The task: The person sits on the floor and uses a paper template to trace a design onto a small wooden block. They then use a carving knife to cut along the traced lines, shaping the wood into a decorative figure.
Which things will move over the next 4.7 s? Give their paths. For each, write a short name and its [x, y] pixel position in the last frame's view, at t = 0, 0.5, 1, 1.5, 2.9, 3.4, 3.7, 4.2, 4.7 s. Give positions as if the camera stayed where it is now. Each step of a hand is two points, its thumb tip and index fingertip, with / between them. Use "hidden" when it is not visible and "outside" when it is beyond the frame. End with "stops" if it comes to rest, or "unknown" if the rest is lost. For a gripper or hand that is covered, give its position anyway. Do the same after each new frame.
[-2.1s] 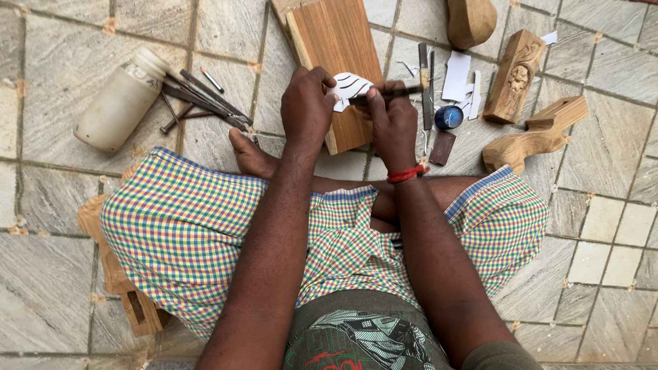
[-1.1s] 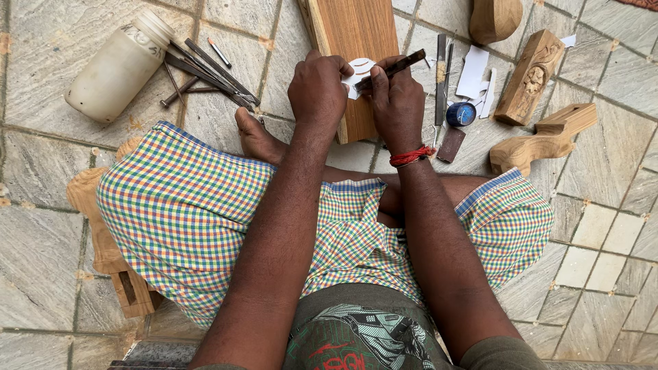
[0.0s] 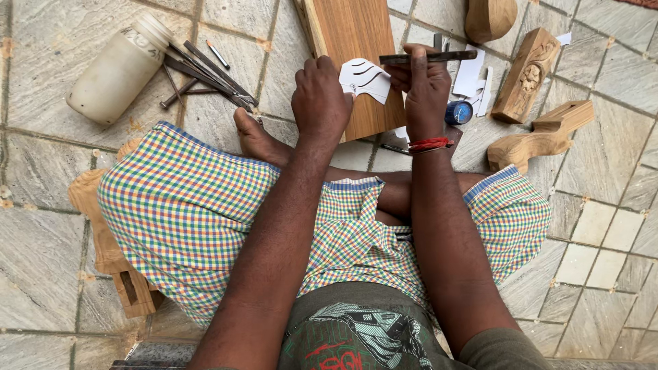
white paper template with curved slits: [364, 79] [368, 73] [373, 64] [379, 65] [343, 58] [342, 26] [304, 2] [309, 41] [306, 49]
flat dark steel carving knife: [428, 58] [437, 66] [390, 74] [392, 73] [500, 223] [506, 225] [517, 225] hidden hidden
wooden leg with carved paw foot: [490, 14] [490, 14] [490, 14] [490, 14] [490, 14] [490, 14] [490, 14] [490, 14] outside
left hand: [348, 98]/[330, 72] [354, 71]/[346, 69] [358, 67]/[350, 63] [364, 74]/[356, 65] [317, 45]/[321, 24] [313, 39]/outside [273, 4]/outside [279, 29]/[281, 3] [271, 33]/[272, 13]
right hand: [419, 52]/[405, 50] [418, 71]/[412, 65] [366, 87]/[371, 86] [370, 84]/[372, 85] [542, 198]/[533, 189] [487, 183]/[472, 174] [499, 180]/[484, 176] [568, 95]/[560, 86] outside

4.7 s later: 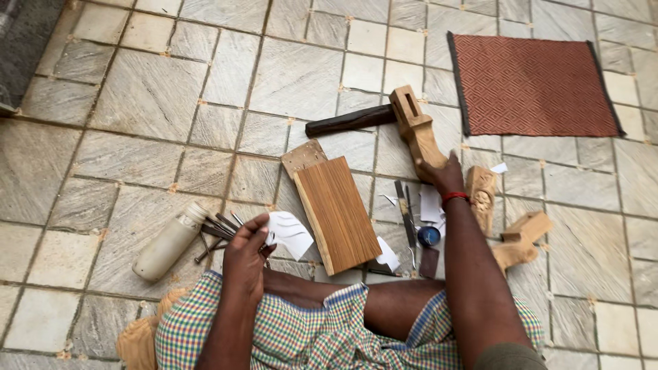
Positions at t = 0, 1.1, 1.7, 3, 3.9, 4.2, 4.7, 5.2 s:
white paper template with curved slits: [289, 233] [280, 222] [286, 230] [340, 205] stops
wooden leg with carved paw foot: [419, 134] [341, 200] [344, 205] [339, 216] stops
left hand: [266, 229]/[267, 218] [257, 224]/[254, 213] [263, 229]/[262, 218] [317, 199]/[326, 193] [343, 222]/[332, 195] [340, 221]/[329, 196] [338, 219]/[332, 194] [344, 225]/[337, 192]
right hand: [417, 161]/[452, 150] [374, 242]/[390, 212] [342, 258]/[368, 229] [353, 220]/[359, 213] [353, 221]/[362, 211] [347, 225]/[352, 206] [348, 225]/[352, 208] [348, 229]/[352, 211]

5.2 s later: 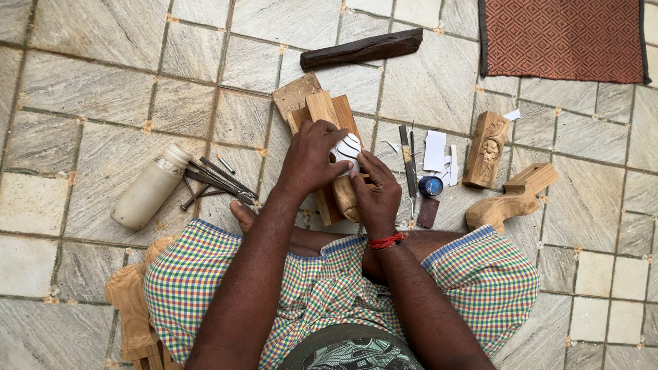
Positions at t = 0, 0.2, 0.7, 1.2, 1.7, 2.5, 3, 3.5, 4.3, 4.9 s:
short black pencil: hidden hidden [383, 224] [383, 224] [383, 224] [383, 224] [388, 223] [392, 223] [378, 143] [362, 148]
left hand: [349, 171]/[344, 132] [349, 171]/[338, 119] [343, 162]/[336, 127] [352, 175]/[343, 137] [350, 176]/[339, 139] [354, 176]/[341, 141] [358, 179]/[346, 143] [359, 181]/[346, 144] [355, 179]/[345, 139] [358, 175]/[341, 135]
right hand: [353, 175]/[360, 156] [357, 167]/[358, 155] [352, 164]/[354, 141] [356, 166]/[356, 140] [360, 166]/[355, 137] [406, 203]/[402, 184] [398, 231]/[405, 218] [399, 222]/[407, 218] [365, 144]/[360, 143] [356, 146]/[355, 152]

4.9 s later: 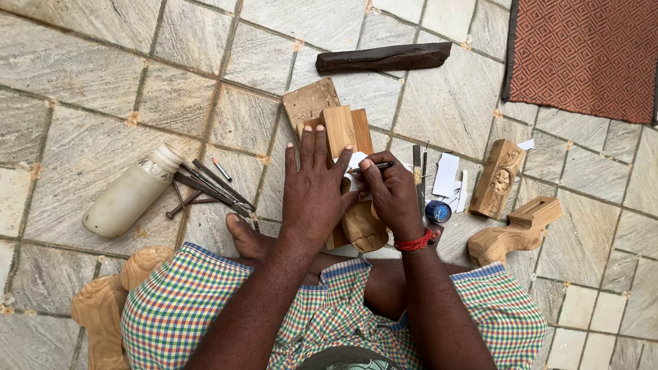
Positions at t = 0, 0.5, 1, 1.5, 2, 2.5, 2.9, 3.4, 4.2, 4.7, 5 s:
white paper template with curved slits: [356, 166] [353, 168] [364, 175] [365, 177] [366, 179] stops
short black pencil: [371, 168] [370, 167] [390, 171] [397, 170] [400, 167] [404, 164] [398, 155] [398, 163] [408, 158] [401, 160] [397, 166]
left hand: [362, 195]/[347, 147] [361, 195]/[347, 147] [365, 202]/[349, 148] [354, 184]/[351, 152] [358, 192]/[355, 164] [358, 193]/[352, 163] [357, 194]/[354, 166] [358, 196]/[354, 168] [361, 195]/[355, 164] stops
right hand: [365, 164]/[360, 168] [363, 164]/[358, 175] [386, 168]/[379, 167] [365, 187]/[374, 170] [364, 190]/[374, 164] [401, 157]/[387, 156] [395, 153]/[385, 146] [373, 166]/[376, 151] [378, 168]/[384, 154] [374, 170]/[373, 158] [367, 197]/[368, 161]

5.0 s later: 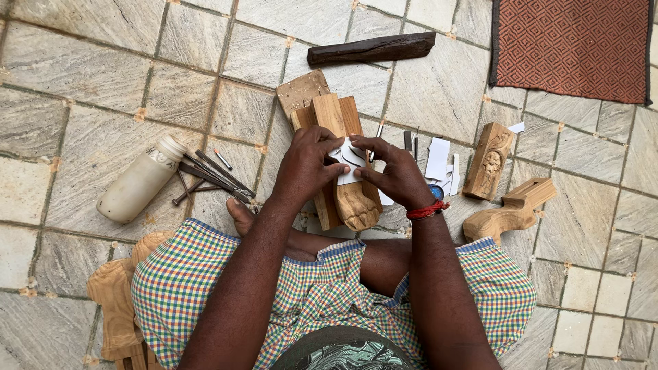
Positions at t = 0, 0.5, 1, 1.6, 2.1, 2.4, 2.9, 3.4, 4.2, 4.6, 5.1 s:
short black pencil: [376, 138] [388, 129] [375, 137] [375, 140] [369, 142] [369, 143] [374, 151] [380, 153] [361, 147] [366, 155] [380, 166]
right hand: [354, 174]/[352, 140] [393, 133]/[386, 114] [371, 130]/[364, 138] [373, 134]/[366, 142] [367, 138]/[359, 140] [365, 139]/[360, 140] [369, 147]/[367, 149] [375, 148]/[374, 153] [358, 149]/[355, 146] [359, 159]/[358, 155] [373, 167]/[373, 166]

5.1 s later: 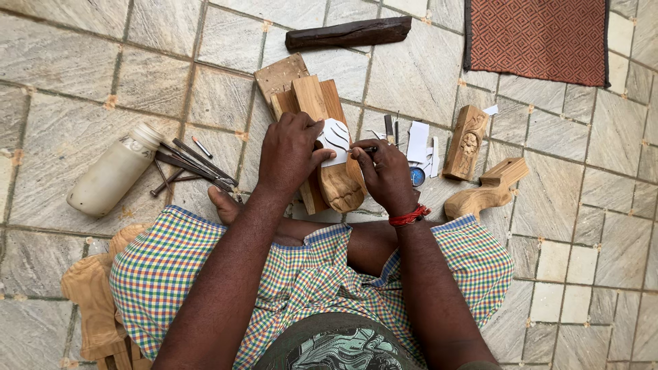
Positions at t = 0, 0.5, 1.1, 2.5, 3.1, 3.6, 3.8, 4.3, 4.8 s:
white paper template with curved slits: [334, 141] [333, 137] [330, 141] [396, 155] hidden hidden hidden hidden hidden
wooden leg with carved paw foot: [326, 145] [326, 145] [326, 145] [333, 159] [343, 165] stops
short black pencil: [362, 150] [345, 136] [378, 162] [435, 137] [370, 170] [353, 168] [352, 169] [356, 167] [361, 165]
left hand: [334, 161]/[320, 126] [330, 156]/[321, 124] [335, 157]/[319, 117] [296, 133]/[310, 120] [304, 199]/[297, 162] [294, 190]/[299, 163] [293, 191]/[298, 162] [296, 195]/[297, 160] [296, 195]/[297, 158]
right hand: [354, 151]/[355, 151] [338, 139]/[338, 135] [372, 158]/[371, 149] [443, 133]/[425, 124] [359, 169]/[359, 166] [346, 168]/[345, 169] [346, 168]/[345, 170] [346, 168]/[345, 173] [352, 166]/[351, 162]

